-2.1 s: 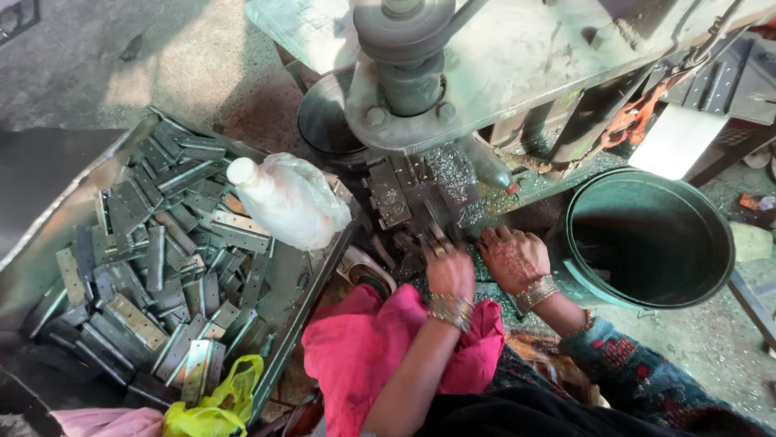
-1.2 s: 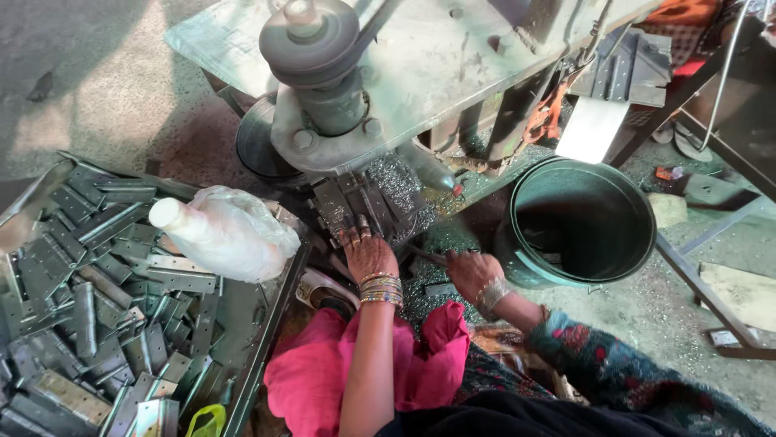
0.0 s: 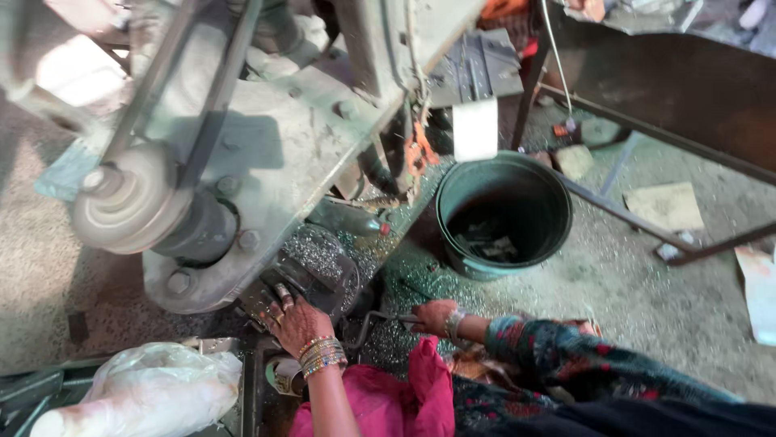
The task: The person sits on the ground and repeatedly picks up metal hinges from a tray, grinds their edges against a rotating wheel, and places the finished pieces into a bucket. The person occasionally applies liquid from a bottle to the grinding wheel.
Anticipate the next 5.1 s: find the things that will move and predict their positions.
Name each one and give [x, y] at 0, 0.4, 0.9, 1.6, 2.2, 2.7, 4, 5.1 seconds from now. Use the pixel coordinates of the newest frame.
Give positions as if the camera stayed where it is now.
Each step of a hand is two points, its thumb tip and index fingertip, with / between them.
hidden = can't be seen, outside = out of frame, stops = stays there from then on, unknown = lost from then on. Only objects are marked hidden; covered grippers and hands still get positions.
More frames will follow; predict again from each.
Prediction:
bent metal pipe lever: [390, 317] [367, 313] [366, 320] [362, 310] [362, 310] [362, 310] [362, 310] hidden
orange clamp tool on a cord: [420, 149] [420, 149] [420, 149] [420, 149] [415, 146] [412, 129] [416, 165] [403, 227]
left hand: [308, 309]/[300, 303] [303, 314]/[294, 305] [294, 394]/[281, 379] [284, 408]/[271, 391] [288, 406]/[272, 390] [287, 408]/[271, 392] [287, 407]/[277, 393] [402, 279]/[383, 254]
right hand: [411, 335]/[421, 324] [373, 326]/[381, 308] [375, 320]/[380, 308] [418, 197]/[418, 196] [404, 164]/[416, 162] [403, 146]/[414, 146] [417, 187]/[427, 180] [404, 254]/[403, 249]

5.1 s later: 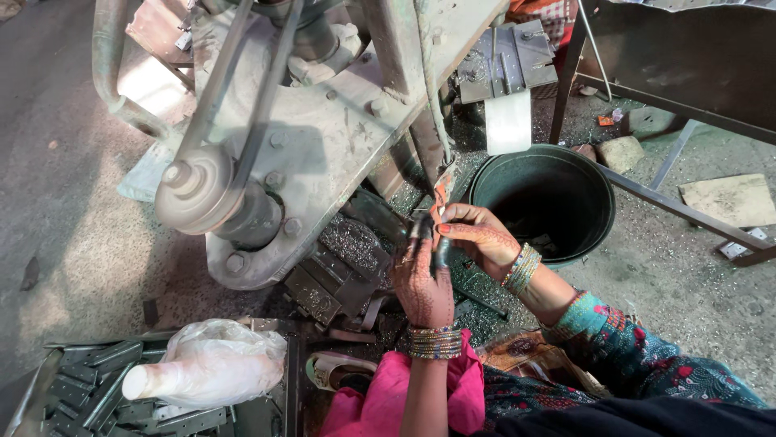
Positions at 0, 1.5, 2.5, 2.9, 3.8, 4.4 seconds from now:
bent metal pipe lever: hidden hidden hidden hidden [385, 261] [382, 282]
orange clamp tool on a cord: [441, 198] [430, 229] [425, 229] [428, 224] [440, 146] [440, 146]
left hand: [442, 250]/[422, 227] [432, 278]/[420, 262] [429, 276]/[419, 259] [432, 274]/[422, 257] [347, 314]/[327, 299] [234, 419]/[229, 419]
right hand: [443, 226]/[443, 222] [550, 118]/[548, 121] [621, 35]/[615, 44] [636, 14]/[629, 27] [396, 250]/[393, 246] [382, 283]/[391, 274]

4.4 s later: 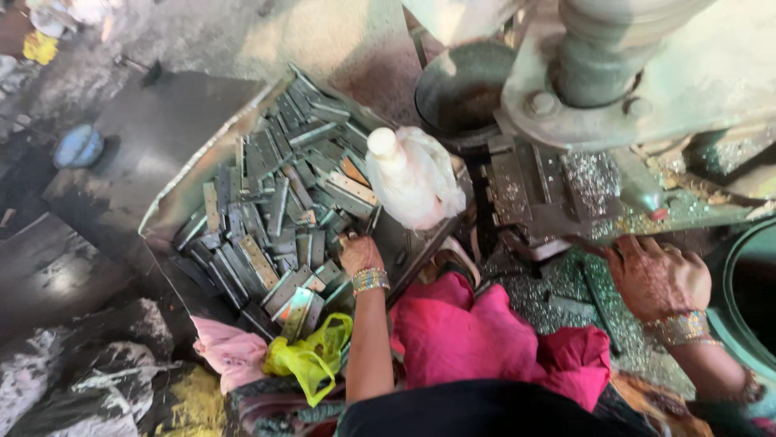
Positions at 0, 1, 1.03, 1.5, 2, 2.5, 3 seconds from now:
bent metal pipe lever: [587, 246] [609, 257] [609, 257] [589, 253] [592, 267] [584, 270] [590, 290]
metal hinge with holes: hidden [537, 298] [539, 297] [553, 254] [541, 229] [521, 209] [524, 197]
left hand: [362, 238]/[358, 235] [527, 296]/[513, 274] [539, 304]/[517, 275] [532, 283]/[534, 256] [556, 255]/[553, 230] [541, 238]/[532, 229] [542, 225]/[533, 212]
right hand: [608, 251]/[623, 251] [557, 313]/[547, 286] [559, 311]/[549, 284] [603, 271]/[601, 253] [604, 273]/[615, 265] [609, 292]/[614, 272] [605, 310]/[619, 298]

